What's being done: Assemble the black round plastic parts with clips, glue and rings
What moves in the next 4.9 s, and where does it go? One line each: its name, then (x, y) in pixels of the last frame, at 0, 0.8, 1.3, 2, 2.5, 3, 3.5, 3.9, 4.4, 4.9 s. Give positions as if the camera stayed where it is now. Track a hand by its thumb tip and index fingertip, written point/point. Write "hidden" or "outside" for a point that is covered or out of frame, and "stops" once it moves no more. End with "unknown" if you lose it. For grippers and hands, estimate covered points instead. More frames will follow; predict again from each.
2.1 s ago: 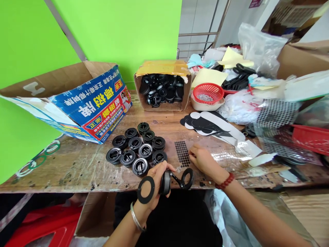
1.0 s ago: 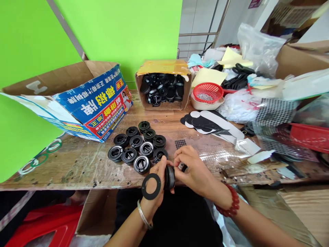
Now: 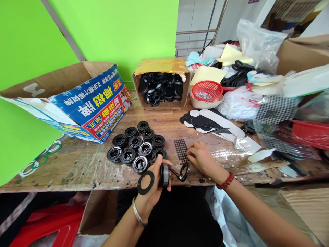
black round plastic part with hinged ring clip: (165, 175) (161, 175) (166, 174) (162, 174) (167, 176) (169, 178) (163, 172) (164, 192) (165, 198) (160, 126)
flat black ring: (146, 183) (143, 188) (148, 193) (145, 190) (150, 194) (151, 195) (145, 187) (146, 196) (151, 207) (146, 196)
left hand: (161, 153)/(171, 165) (156, 154)/(165, 162) (161, 156)/(169, 164) (153, 154)/(163, 161) (162, 156)/(169, 164) (162, 157)/(171, 166) (155, 155)/(164, 161) (166, 161)/(176, 175) (155, 163)/(163, 156) (151, 164)/(155, 154)
right hand: (189, 154)/(188, 158) (189, 154)/(188, 158) (181, 167)/(179, 173) (180, 173)/(172, 171) (184, 171)/(182, 176) (182, 167)/(182, 172) (182, 180)/(171, 171) (181, 154)/(181, 179) (175, 164)/(159, 178) (157, 105)/(160, 120)

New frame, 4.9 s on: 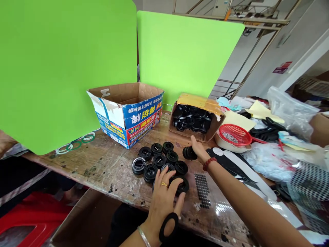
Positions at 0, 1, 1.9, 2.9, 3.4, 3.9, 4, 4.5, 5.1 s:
black round plastic part with hinged ring clip: (189, 153) (181, 153) stops
black round plastic part with hinged ring clip: hidden hidden (193, 117) (202, 212) (188, 200) (188, 198) (186, 197) (190, 207) (187, 207)
flat black ring: (169, 227) hidden hidden (176, 229) (168, 228) (170, 212) (171, 211) (176, 221) (173, 219)
left hand: (178, 191)/(184, 181) (168, 186)/(178, 179) unknown
right hand: (190, 133)/(187, 146) (192, 132)/(191, 132) (187, 119)/(192, 114) (203, 192)/(188, 203) (217, 204)/(216, 208) (213, 203)/(210, 206) (213, 203)/(211, 207) (202, 221)/(200, 227) (203, 243)/(191, 219)

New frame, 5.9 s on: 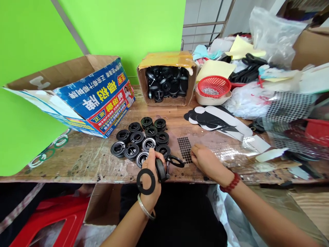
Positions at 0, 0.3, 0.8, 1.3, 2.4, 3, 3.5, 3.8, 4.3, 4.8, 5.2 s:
black round plastic part with hinged ring clip: (161, 169) (161, 171) (168, 177) (170, 178) (165, 173) (167, 177) (169, 179) (170, 179) (167, 179) (162, 174) (159, 172)
flat black ring: (146, 181) (146, 184) (152, 190) (150, 187) (145, 180) (146, 184) (149, 187) (151, 187) (148, 183) (144, 183) (142, 186)
left hand: (152, 149)/(163, 165) (153, 148)/(163, 165) (162, 151)/(169, 170) (165, 154)/(172, 168) (163, 151)/(169, 163) (167, 156)/(172, 167) (170, 158)/(174, 172) (173, 162)/(174, 169) (170, 162)/(175, 169) (158, 150)/(167, 163) (148, 150)/(161, 160)
right hand: (193, 154)/(192, 158) (193, 154)/(191, 158) (175, 165)/(174, 168) (185, 172)/(176, 172) (194, 161)/(191, 165) (191, 162)/(190, 166) (177, 168)/(176, 175) (177, 184)/(172, 177) (197, 161)/(196, 165) (190, 161)/(189, 165) (191, 162)/(189, 167)

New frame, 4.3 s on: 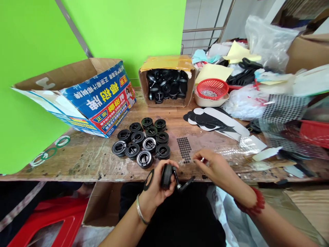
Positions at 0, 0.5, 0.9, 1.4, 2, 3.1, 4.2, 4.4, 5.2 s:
black round plastic part with hinged ring clip: (167, 176) (163, 171) (160, 169) (164, 172) (163, 169) (155, 173) (155, 178) (157, 187) (167, 188)
flat black ring: (149, 180) (145, 179) (143, 182) (147, 188) (145, 180) (137, 182) (138, 182) (141, 191) (146, 192)
left hand: (170, 160)/(175, 167) (159, 148)/(167, 161) (149, 148)/(162, 158) (154, 151)/(165, 163) (155, 150)/(164, 158) (148, 154)/(158, 163) (152, 160)/(159, 164) (160, 165)/(167, 166) (148, 156)/(156, 154)
right hand: (196, 159)/(195, 163) (189, 160)/(188, 165) (190, 161)/(188, 165) (177, 169)/(174, 175) (181, 182)/(169, 170) (173, 165)/(167, 167) (173, 157)/(173, 174) (174, 158)/(177, 183) (172, 165)/(160, 176)

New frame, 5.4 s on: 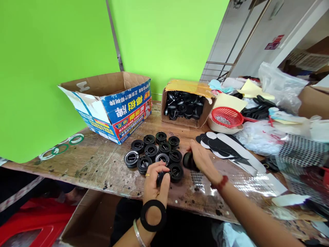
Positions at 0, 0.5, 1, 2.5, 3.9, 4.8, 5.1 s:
black round plastic part with hinged ring clip: (190, 161) (184, 150) stops
small white glue bottle: (289, 200) (289, 200) (289, 200) (276, 195) (192, 161) (179, 157) (179, 157)
flat black ring: (153, 215) (155, 205) (159, 200) (157, 204) (159, 202) stops
left hand: (166, 172)/(168, 171) (163, 177)/(168, 167) (165, 176)/(171, 165) (166, 175)/(169, 168) (173, 179)/(168, 170) stops
right hand: (191, 141)/(185, 154) (183, 137)/(183, 137) (183, 134)/(184, 137) (269, 179)/(269, 185) (191, 161)/(191, 158) (178, 153)/(180, 154) (175, 158)/(179, 155)

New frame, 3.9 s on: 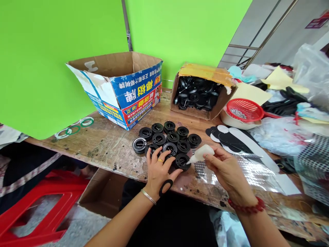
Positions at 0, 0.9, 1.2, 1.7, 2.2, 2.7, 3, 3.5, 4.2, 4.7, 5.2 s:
small white glue bottle: (203, 153) (189, 148) (189, 148) (189, 148) (189, 146) (193, 145) (199, 147) (204, 151) (194, 156) (197, 153) (183, 157)
flat black ring: (166, 187) (165, 188) (165, 188) (165, 187) (165, 187) (165, 187) (165, 187) (166, 187) (166, 187) (150, 198) (153, 196)
left hand: (180, 168)/(175, 160) (178, 167)/(175, 159) (179, 167)/(175, 159) (179, 168)/(175, 159) (178, 168)/(175, 159) (179, 167)/(175, 159) (179, 166)/(175, 159) (178, 166)/(175, 160) (178, 167)/(176, 159) (161, 173)/(152, 162) (164, 172)/(156, 161)
right hand: (202, 153)/(201, 150) (189, 144)/(190, 145) (185, 148)/(189, 146) (186, 147)/(190, 146) (186, 146)/(189, 145) (189, 144)/(192, 143) (195, 146)/(198, 146) (200, 151)/(203, 151) (190, 158)/(193, 156) (195, 150)/(197, 151) (178, 157)/(183, 155)

